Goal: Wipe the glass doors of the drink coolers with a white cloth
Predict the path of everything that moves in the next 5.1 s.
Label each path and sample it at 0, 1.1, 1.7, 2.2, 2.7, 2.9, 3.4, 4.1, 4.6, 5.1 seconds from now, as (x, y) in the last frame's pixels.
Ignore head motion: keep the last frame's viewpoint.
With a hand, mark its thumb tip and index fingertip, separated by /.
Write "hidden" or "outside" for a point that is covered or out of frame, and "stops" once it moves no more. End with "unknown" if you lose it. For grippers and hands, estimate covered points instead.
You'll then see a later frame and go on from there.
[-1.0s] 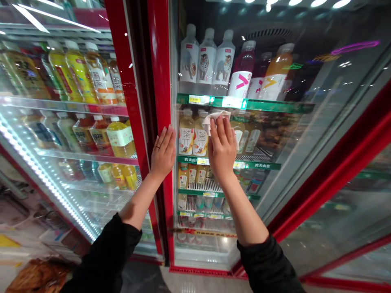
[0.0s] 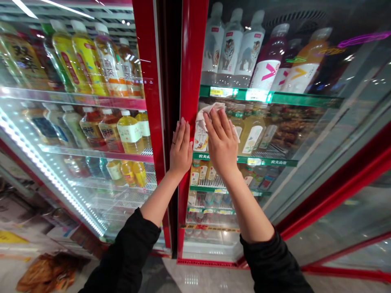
white cloth: (212, 124) (205, 139) (203, 148) (203, 137) (225, 137) (220, 145) (216, 151) (242, 148) (253, 149) (257, 152)
left hand: (190, 143)/(186, 124) (186, 159)/(189, 143) (186, 159)/(189, 141) (184, 161)/(190, 144) (182, 164)/(188, 146) (182, 165)/(189, 145) (188, 167)/(196, 148) (211, 157)/(224, 139) (217, 153)/(230, 134) (219, 154)/(231, 134)
right hand: (212, 133)/(202, 111) (204, 150)/(197, 131) (203, 158)/(193, 140) (205, 150)/(194, 130) (224, 149)/(217, 128) (222, 156)/(210, 140) (216, 157)/(204, 140) (242, 157)/(227, 144) (252, 158)/(238, 146) (256, 159)/(242, 148)

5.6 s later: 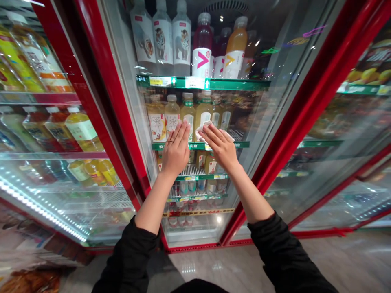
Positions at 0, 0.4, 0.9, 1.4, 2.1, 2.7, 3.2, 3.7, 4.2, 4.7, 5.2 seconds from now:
white cloth: (211, 133) (210, 130) (216, 131) (219, 132) (244, 129) (242, 129) (247, 133) (243, 133) (246, 136) (257, 131) (258, 133)
left hand: (184, 143)/(190, 122) (187, 141)/(193, 121) (187, 142)/(194, 122) (195, 143)/(202, 120) (202, 143)/(212, 122) (200, 143)/(211, 121) (199, 143)/(213, 123) (198, 144)/(212, 122) (221, 147)/(236, 128) (219, 148)/(235, 128) (224, 147)/(235, 127)
right hand: (212, 141)/(197, 131) (210, 139)/(196, 129) (216, 139)/(202, 128) (218, 140)/(204, 131) (242, 137)/(232, 123) (241, 138)/(232, 123) (249, 142)/(235, 130) (245, 142)/(233, 131) (246, 145)/(234, 133) (259, 140)/(248, 127) (259, 146)/(251, 129)

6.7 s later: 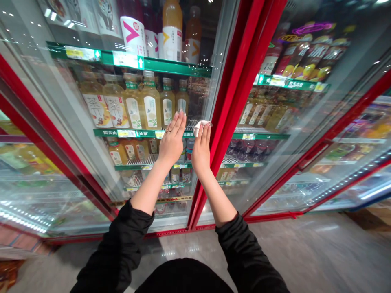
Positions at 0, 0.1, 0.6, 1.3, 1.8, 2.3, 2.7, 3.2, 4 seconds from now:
white cloth: (202, 129) (200, 127) (200, 128) (189, 132) (195, 131) (201, 132) (197, 135) (187, 138) (167, 120)
left hand: (177, 135)/(187, 114) (176, 135)/(187, 115) (176, 135)/(187, 114) (158, 142)/(166, 123) (158, 142)/(166, 124) (158, 142)/(167, 123) (156, 144)/(167, 124) (141, 142)/(141, 124) (143, 142)/(141, 126)
right hand: (201, 143)/(203, 124) (198, 140)/(197, 121) (199, 142)/(197, 123) (194, 144)/(181, 126) (198, 144)/(190, 125) (198, 145)/(198, 125) (197, 145)/(193, 128) (184, 147)/(177, 135) (157, 132)/(158, 114)

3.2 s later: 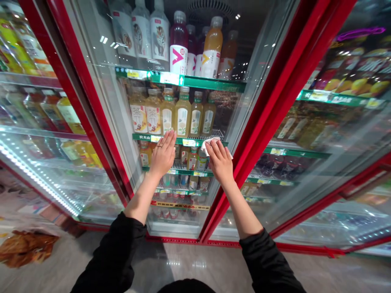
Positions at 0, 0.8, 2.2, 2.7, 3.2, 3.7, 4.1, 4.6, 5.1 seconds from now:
white cloth: (214, 147) (198, 130) (174, 136) (160, 131) (143, 120) (135, 119) (136, 137) (132, 139) (126, 139)
left hand: (172, 148)/(176, 132) (173, 148)/(174, 133) (149, 143)/(147, 127) (128, 137)/(124, 124) (122, 137)/(110, 123) (111, 133)/(97, 117) (109, 131)/(92, 116) stops
right hand: (210, 156)/(204, 144) (187, 140)/(190, 124) (169, 145)/(164, 132) (156, 141)/(150, 126) (136, 131)/(132, 114) (130, 130)/(125, 112) (135, 144)/(123, 132) (131, 145)/(118, 133) (123, 147)/(114, 133)

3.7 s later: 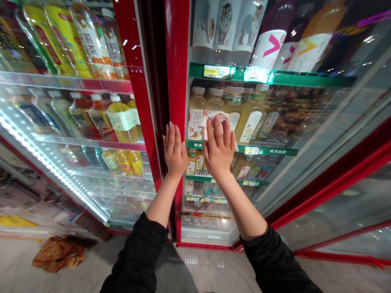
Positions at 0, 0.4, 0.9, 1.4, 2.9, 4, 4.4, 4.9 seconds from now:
white cloth: (218, 129) (208, 148) (201, 151) (198, 151) (199, 153) (205, 151) (229, 140) (230, 146)
left hand: (181, 144)/(175, 128) (179, 142)/(172, 127) (179, 143)/(172, 127) (181, 143)/(173, 127) (182, 146)/(181, 132) (181, 148)/(180, 133) (181, 148)/(181, 132) (191, 152)/(200, 142)
right hand: (205, 142)/(208, 121) (203, 157)/(195, 143) (196, 157)/(187, 144) (190, 160)/(187, 145) (193, 164)/(186, 150) (198, 161)/(193, 147) (214, 151)/(219, 132) (217, 155)/(223, 137)

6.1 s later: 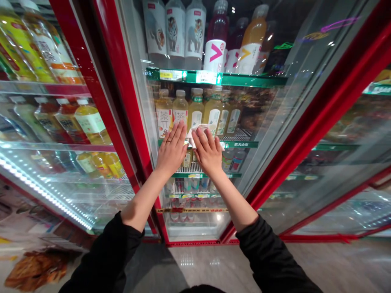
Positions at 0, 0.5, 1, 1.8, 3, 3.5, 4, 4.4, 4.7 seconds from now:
white cloth: (202, 137) (223, 133) (219, 138) (229, 152) (243, 149) (247, 150) (252, 149) (266, 142) (260, 150)
left hand: (184, 145)/(185, 124) (186, 145)/(185, 124) (185, 145)/(184, 124) (209, 148)/(228, 130) (210, 148)/(228, 131) (218, 155)/(235, 136) (237, 154)/(257, 137) stops
right hand: (194, 148)/(191, 132) (213, 144)/(217, 128) (213, 150)/(211, 134) (225, 160)/(218, 149) (241, 158)/(235, 145) (243, 160)/(237, 147) (246, 158)/(240, 145) (253, 150)/(264, 135) (253, 159)/(254, 144)

